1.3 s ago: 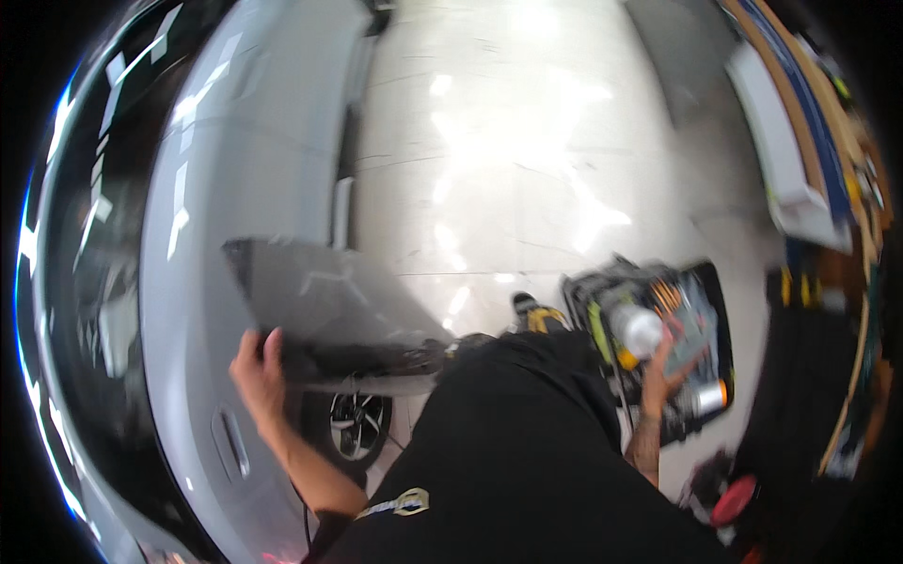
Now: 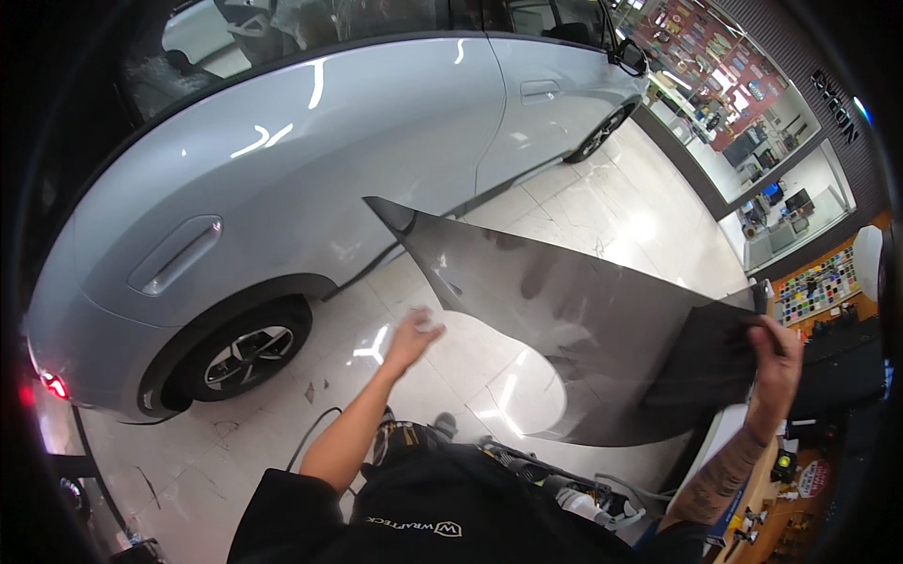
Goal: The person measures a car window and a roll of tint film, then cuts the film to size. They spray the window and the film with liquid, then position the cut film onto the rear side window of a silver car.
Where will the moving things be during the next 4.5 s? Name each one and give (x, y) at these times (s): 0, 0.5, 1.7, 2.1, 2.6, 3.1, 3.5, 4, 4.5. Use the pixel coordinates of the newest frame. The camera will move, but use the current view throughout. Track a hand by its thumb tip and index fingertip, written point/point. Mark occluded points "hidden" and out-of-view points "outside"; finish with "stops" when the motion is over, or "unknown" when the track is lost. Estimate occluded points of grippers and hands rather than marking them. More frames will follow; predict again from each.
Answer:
dark tint film sheet: (593, 331) (626, 308) (584, 340) (484, 262) (452, 223) (324, 72) (277, 17) (289, 46) (322, 25)
left hand: (449, 328)/(431, 308) (319, 218)/(318, 212) unknown
right hand: (759, 334)/(761, 321) (848, 308)/(847, 292) (641, 200)/(630, 198) (554, 157)/(545, 159) (521, 120)/(512, 124) outside outside outside outside

